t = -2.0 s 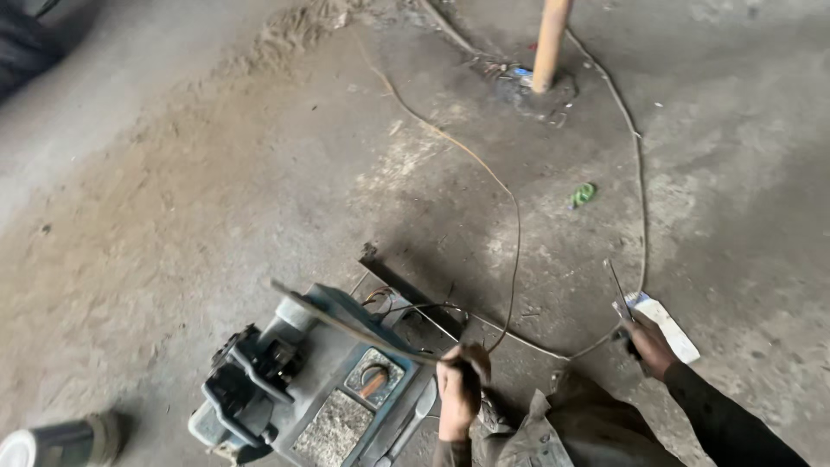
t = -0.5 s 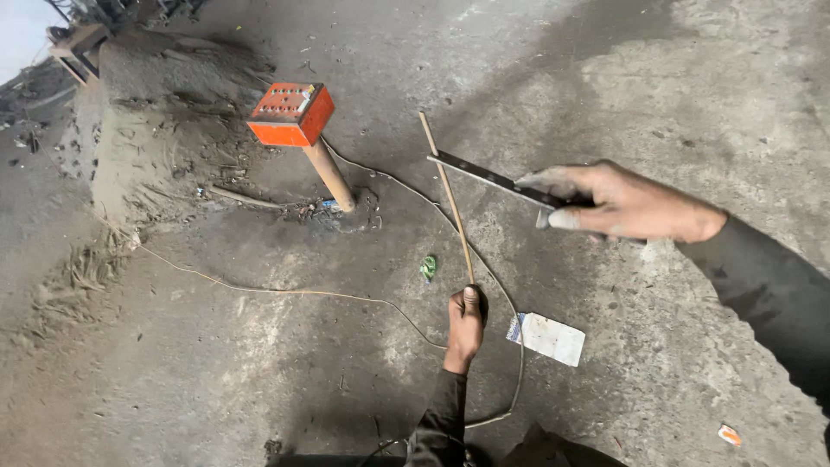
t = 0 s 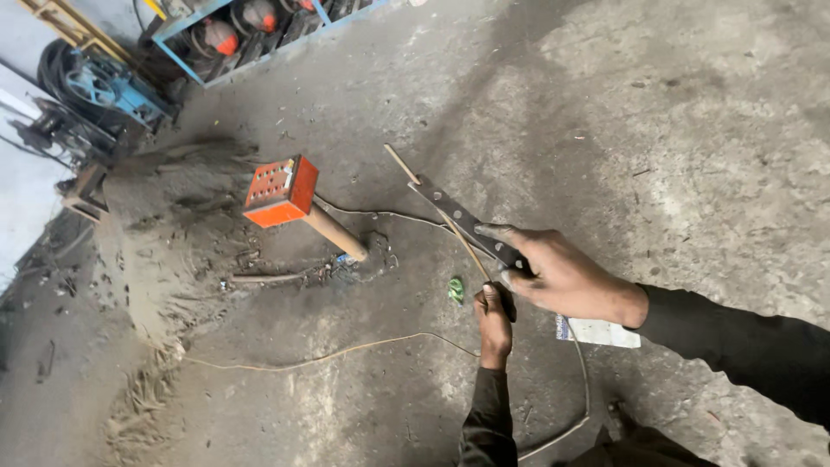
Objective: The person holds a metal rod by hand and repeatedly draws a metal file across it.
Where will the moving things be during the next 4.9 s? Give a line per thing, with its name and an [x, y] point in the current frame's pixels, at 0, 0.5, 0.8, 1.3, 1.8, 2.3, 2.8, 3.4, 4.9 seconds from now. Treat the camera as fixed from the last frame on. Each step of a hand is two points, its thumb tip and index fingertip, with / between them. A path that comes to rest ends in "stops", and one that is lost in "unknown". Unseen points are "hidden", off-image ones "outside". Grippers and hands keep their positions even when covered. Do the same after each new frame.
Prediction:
long thin metal rod: [460, 237] [466, 199] [461, 189] [426, 187] [418, 183] [415, 190] [422, 179] [417, 171] [393, 170]
flat metal bar with holes: [467, 223] [484, 167] [477, 159] [450, 185] [442, 183] [432, 185] [434, 148] [441, 180] [427, 216]
left hand: [485, 282]/[506, 305] [491, 241]/[508, 261] [487, 233]/[502, 255] [457, 232]/[473, 256] [449, 229]/[467, 244] [442, 229]/[460, 241] [455, 244]/[468, 262] [450, 244]/[459, 270] [420, 247]/[434, 271]
right hand: [516, 277]/[480, 225] [536, 219]/[507, 172] [525, 207]/[499, 165] [505, 230]/[467, 195] [481, 234]/[460, 189] [470, 234]/[449, 189] [470, 187]/[435, 154] [477, 224]/[451, 183] [458, 253]/[440, 218]

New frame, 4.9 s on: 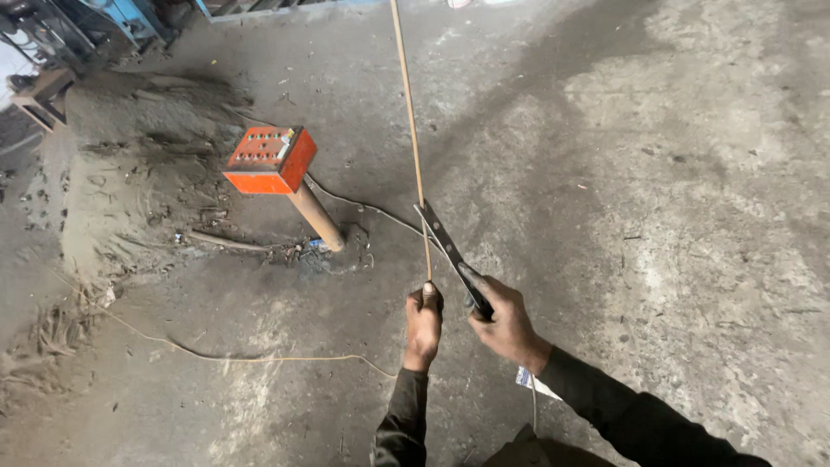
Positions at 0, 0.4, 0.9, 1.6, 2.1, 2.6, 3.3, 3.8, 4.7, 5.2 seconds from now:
long thin metal rod: [419, 188] [410, 210] [437, 206] [400, 206] [409, 194] [408, 149] [433, 194] [421, 203] [303, 259] [323, 255]
flat metal bar with holes: [450, 253] [442, 234] [460, 199] [420, 128] [435, 122] [469, 252] [469, 212] [452, 217] [353, 256] [371, 256]
left hand: [428, 280]/[436, 309] [428, 288]/[437, 318] [450, 293]/[455, 312] [432, 305]/[440, 335] [436, 296]/[445, 324] [426, 257]/[444, 287] [425, 292]/[427, 322] [418, 302]/[421, 333] [332, 342]/[348, 373] [352, 330]/[367, 360]
right hand: [473, 302]/[465, 260] [476, 292]/[459, 244] [481, 268]/[473, 212] [464, 200]/[429, 143] [477, 188]/[450, 131] [509, 320]/[486, 260] [501, 286]/[481, 227] [477, 286]/[465, 247] [412, 299]/[373, 261] [420, 305]/[391, 262]

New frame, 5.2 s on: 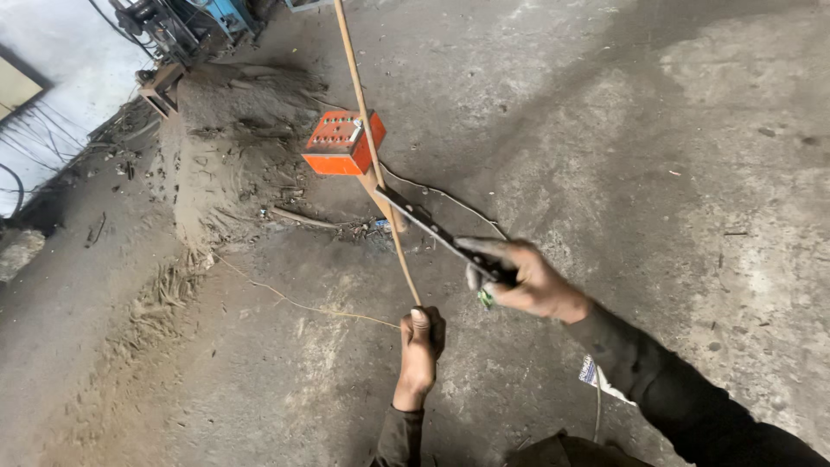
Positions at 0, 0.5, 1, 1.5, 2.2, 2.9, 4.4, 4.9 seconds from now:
long thin metal rod: [394, 233] [489, 126] [510, 128] [569, 158] [566, 167] [543, 175] [280, 422] outside
flat metal bar with holes: [441, 236] [520, 231] [519, 231] [607, 98] [645, 28] [606, 27] outside outside
left hand: [418, 306]/[431, 336] [498, 230]/[503, 263] [502, 232]/[510, 257] [555, 252]/[552, 280] [539, 284]/[533, 313] [527, 303]/[525, 332] [403, 438]/[434, 428] outside
right hand: [486, 287]/[461, 243] [536, 298]/[531, 236] [520, 293]/[526, 254] [586, 175]/[607, 111] [612, 123]/[637, 58] [597, 109]/[616, 57] outside outside

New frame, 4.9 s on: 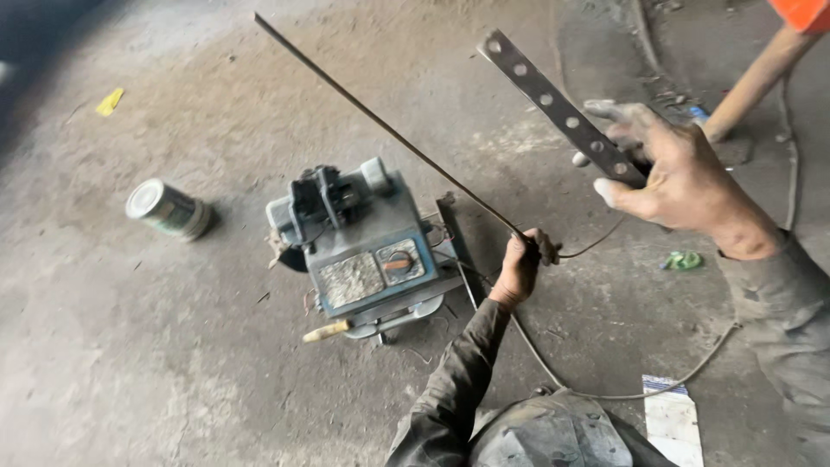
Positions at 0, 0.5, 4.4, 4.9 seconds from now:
long thin metal rod: [421, 156] [266, 329] [384, 102] [372, 116]
flat metal bar with holes: [560, 110] [364, 256] hidden hidden
left hand: [512, 241]/[540, 257] [379, 338]/[426, 346] unknown
right hand: [597, 187]/[587, 113] [396, 262]/[374, 248] [328, 98]/[339, 113] [329, 110]/[340, 120]

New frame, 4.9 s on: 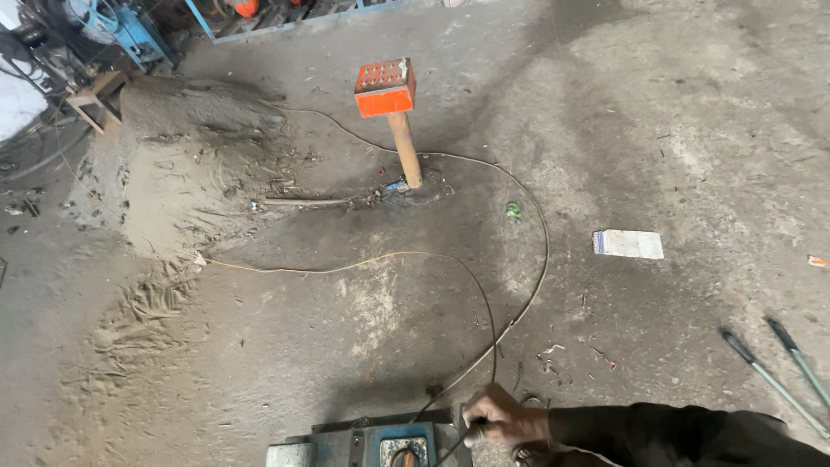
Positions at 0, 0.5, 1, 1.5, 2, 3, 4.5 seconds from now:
long thin metal rod: [493, 357] outside outside [498, 322] [546, 217] outside outside
metal file with yellow handle: hidden outside outside [637, 372] [722, 231] [681, 82] outside
left hand: [312, 445]/[284, 435] outside outside/[422, 440] [417, 399]/[427, 379] [486, 236]/[527, 237] outside/[575, 1] outside
right hand: [460, 439]/[471, 427] [470, 390]/[471, 372] outside [512, 353]/[508, 372] [656, 261]/[642, 271] [645, 164]/[628, 176] outside

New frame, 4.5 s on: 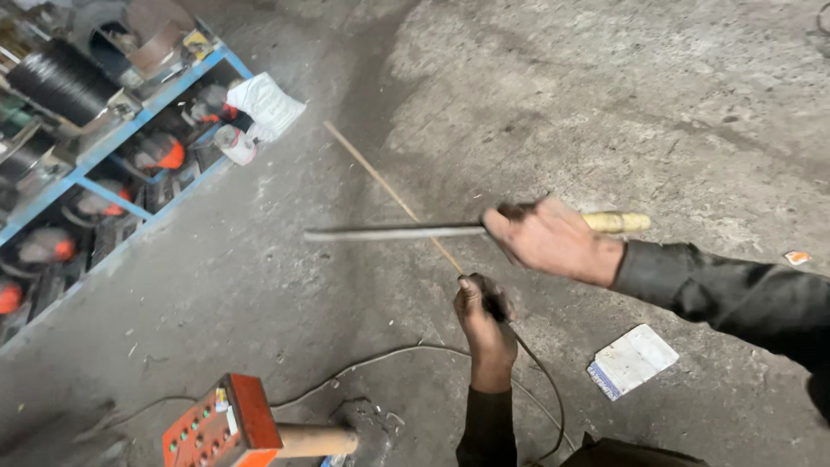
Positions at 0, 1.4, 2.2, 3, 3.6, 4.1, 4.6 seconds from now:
long thin metal rod: [415, 218] [442, 198] [430, 223] [454, 204] [468, 206] [437, 220] [419, 230]
metal file with yellow handle: [469, 230] [408, 133] [386, 159] [471, 190] [453, 128] [440, 209] [357, 191]
left hand: [465, 277]/[495, 288] [479, 269]/[502, 297] [469, 281]/[495, 294] [487, 263]/[510, 293] [500, 265]/[522, 295] [472, 271]/[497, 300] [453, 283]/[480, 291]
right hand: [504, 229]/[507, 224] [461, 164]/[480, 164] [434, 191]/[452, 190] [504, 201]/[516, 204] [503, 143]/[508, 143] [483, 216]/[488, 211] [421, 217]/[433, 217]

